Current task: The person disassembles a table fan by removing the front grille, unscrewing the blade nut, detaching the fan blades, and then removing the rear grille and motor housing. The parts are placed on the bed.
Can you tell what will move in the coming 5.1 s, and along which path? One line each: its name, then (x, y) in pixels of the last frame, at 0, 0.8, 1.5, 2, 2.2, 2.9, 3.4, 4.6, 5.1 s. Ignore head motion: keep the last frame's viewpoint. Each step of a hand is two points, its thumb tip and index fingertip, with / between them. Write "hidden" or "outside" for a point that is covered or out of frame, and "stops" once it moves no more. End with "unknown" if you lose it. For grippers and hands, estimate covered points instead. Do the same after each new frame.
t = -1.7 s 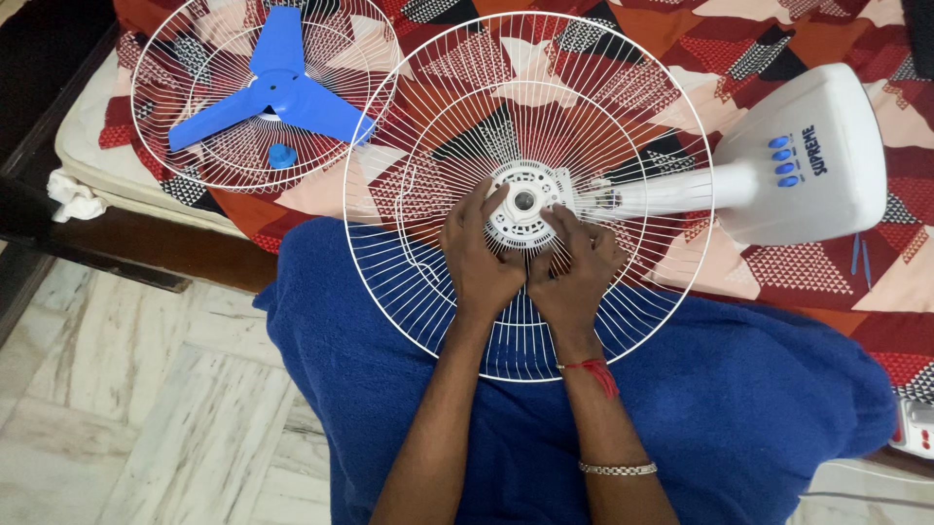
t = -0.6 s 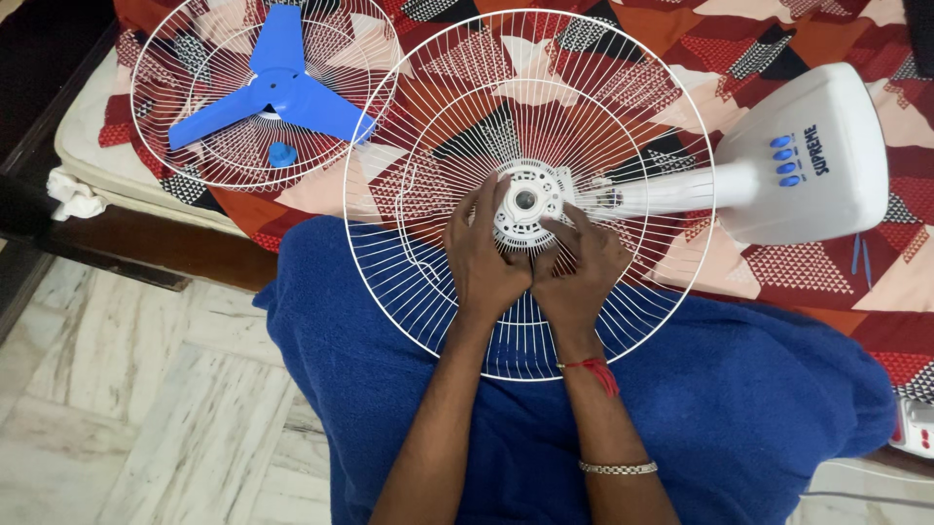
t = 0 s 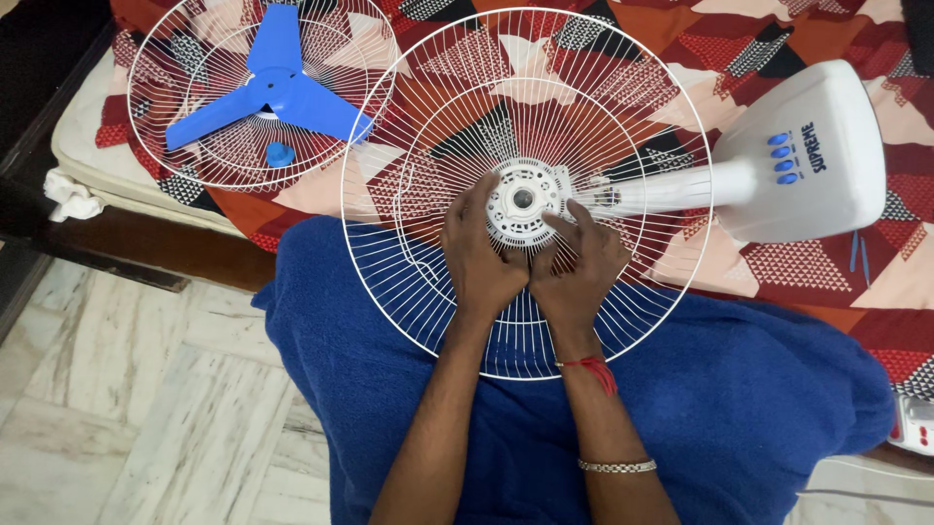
left hand: (508, 250)/(488, 178) (503, 249)/(480, 177) (512, 250)/(491, 188) (515, 252)/(489, 181) (504, 247)/(488, 190) (502, 249)/(481, 182) (501, 246)/(484, 188) (509, 245)/(489, 184) (525, 220)/(507, 189)
right hand: (549, 241)/(571, 198) (541, 248)/(567, 195) (538, 251)/(571, 192) (546, 246)/(576, 197) (533, 246)/(576, 192) (542, 242)/(586, 195) (536, 250)/(569, 196) (529, 243)/(557, 196) (529, 233)/(551, 195)

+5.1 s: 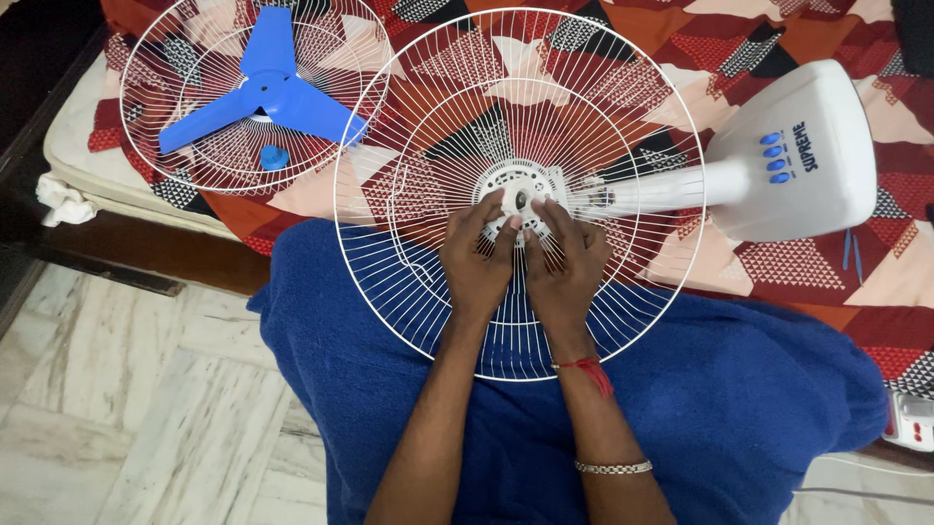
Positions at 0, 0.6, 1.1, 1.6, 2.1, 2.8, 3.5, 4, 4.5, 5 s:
white plastic ring nut: (520, 201) (521, 203) (452, 193) (277, 149) (290, 139) (297, 141) (306, 144) stops
left hand: (519, 221)/(500, 191) (514, 223)/(502, 195) (452, 215)/(433, 184) (283, 164)/(262, 156) (293, 145)/(281, 143) (320, 149)/(312, 139) (338, 174)/(378, 175) (332, 180)/(373, 174) stops
right hand: (522, 234)/(544, 196) (535, 234)/(551, 204) (507, 242)/(523, 190) (502, 257)/(522, 205) (503, 256)/(523, 207) (506, 257)/(523, 200) (681, 240)/(698, 225) (694, 233)/(699, 210) (698, 226)/(703, 205) (696, 235)/(694, 214)

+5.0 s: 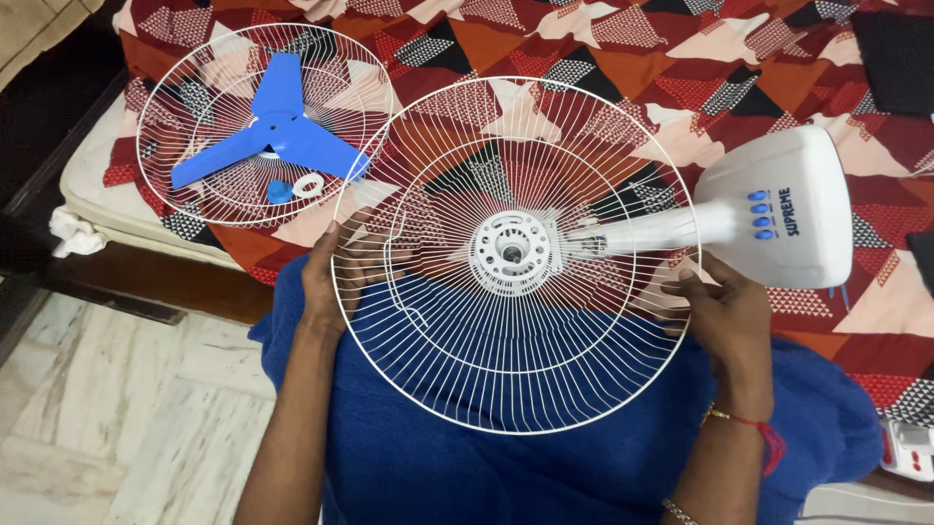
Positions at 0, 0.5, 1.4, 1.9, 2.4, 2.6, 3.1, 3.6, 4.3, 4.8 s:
white wire rear fan grille: (512, 249) (510, 252) (506, 241) stops
white table fan body with motor and base: (703, 223) (703, 223) (703, 234) (702, 243) (698, 238) (698, 229) (696, 270) (696, 273) (703, 265) (704, 273)
right hand: (684, 272)/(681, 251) (694, 258)/(714, 246) (790, 288)/(832, 299) (794, 337)/(833, 345) (798, 313)/(847, 324) (796, 292)/(848, 298) (787, 290)/(836, 296) (787, 315)/(847, 309) (798, 304)/(854, 293) (801, 322)/(848, 305)

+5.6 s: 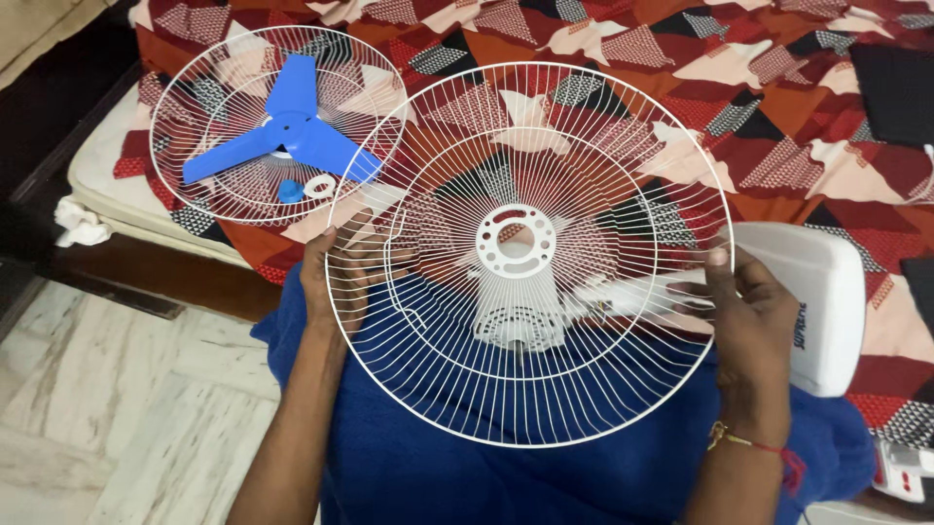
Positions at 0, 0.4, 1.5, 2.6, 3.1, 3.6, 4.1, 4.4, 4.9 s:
white wire rear fan grille: (517, 242) (454, 178) (270, 97) (295, 122) stops
white table fan body with motor and base: (693, 295) (693, 295) (693, 295) (693, 295) (703, 284) (714, 280) (704, 250) (699, 248) (697, 245)
left hand: (328, 230)/(370, 214) (263, 219)/(305, 206) (244, 204)/(248, 198) (333, 191)/(326, 196) (515, 266)/(495, 258) (526, 306)/(497, 254) (518, 218)/(505, 239) (505, 214)/(502, 240) (488, 260)/(497, 218)
right hand: (719, 252)/(710, 247) (637, 219)/(634, 200) (425, 156)/(432, 134) (510, 187)/(514, 182) (615, 318)/(609, 268) (625, 306)/(608, 277) (579, 250)/(586, 225) (504, 246)/(523, 224) (524, 218)/(557, 192)

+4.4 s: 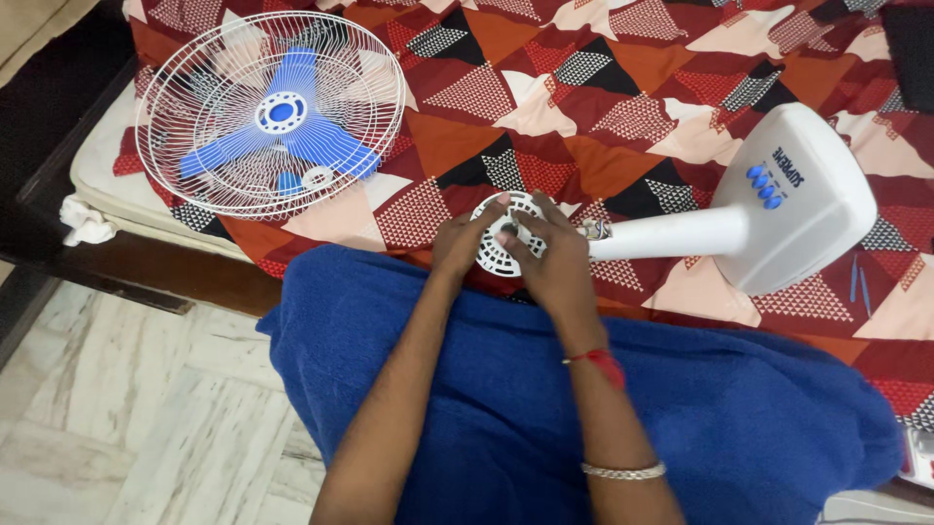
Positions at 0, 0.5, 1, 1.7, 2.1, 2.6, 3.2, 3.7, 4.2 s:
white table fan body with motor and base: (700, 232) (697, 228) (692, 226) (670, 208) (676, 199) (681, 171) (707, 167) (721, 168) (717, 169)
small blue screwdriver: (865, 292) (865, 292) (865, 292) (865, 292) (865, 292) (865, 292) (865, 292) (863, 281) (860, 270)
left hand: (498, 202)/(498, 229) (483, 251)/(491, 206) (537, 244)/(485, 183) (530, 245)/(448, 175) (530, 241)/(462, 177) (535, 242)/(464, 181) stops
right hand: (496, 236)/(515, 212) (515, 206)/(550, 178) (518, 202)/(522, 193) (734, 165)/(803, 120) (758, 187)/(801, 173) (747, 158)/(782, 139) (875, 286)/(887, 291) (850, 276)/(864, 280) (823, 284)/(841, 285)

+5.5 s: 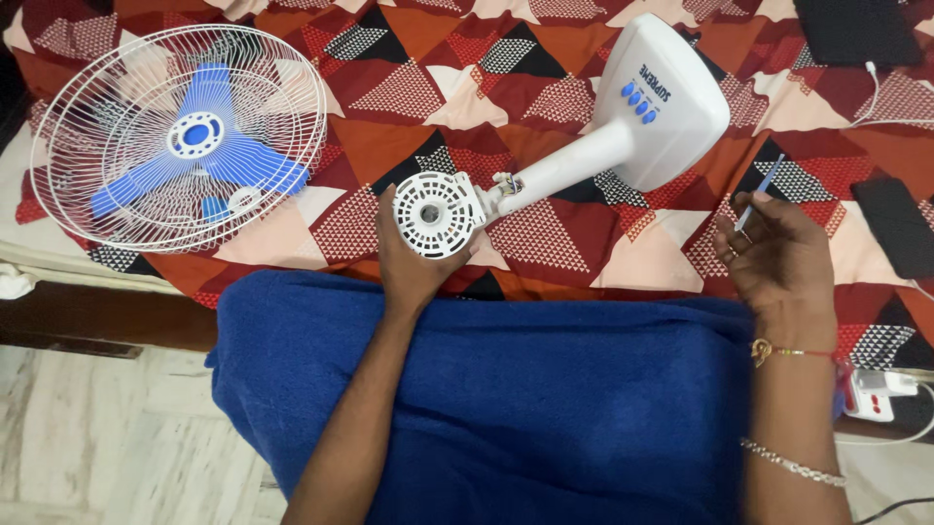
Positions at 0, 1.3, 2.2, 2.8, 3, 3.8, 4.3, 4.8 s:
white table fan body with motor and base: (593, 153) (583, 157) (591, 166) (589, 164) (584, 164) stops
small blue screwdriver: (759, 193) (487, 184) (514, 230) (508, 224) (504, 230) (480, 244) (470, 251) hidden
left hand: (476, 243)/(392, 187) (470, 252)/(390, 193) (474, 273)/(404, 202) (477, 272)/(414, 201) (471, 259)/(414, 199) (471, 259)/(431, 205) (469, 253)/(439, 225) (474, 253)/(441, 229)
right hand: (764, 201)/(761, 205) (478, 246)/(495, 180) (532, 217)/(527, 205) (526, 215)/(523, 229) (513, 222)/(519, 231) (501, 233)/(505, 233) (491, 238)/(495, 234) (478, 245)/(489, 247)

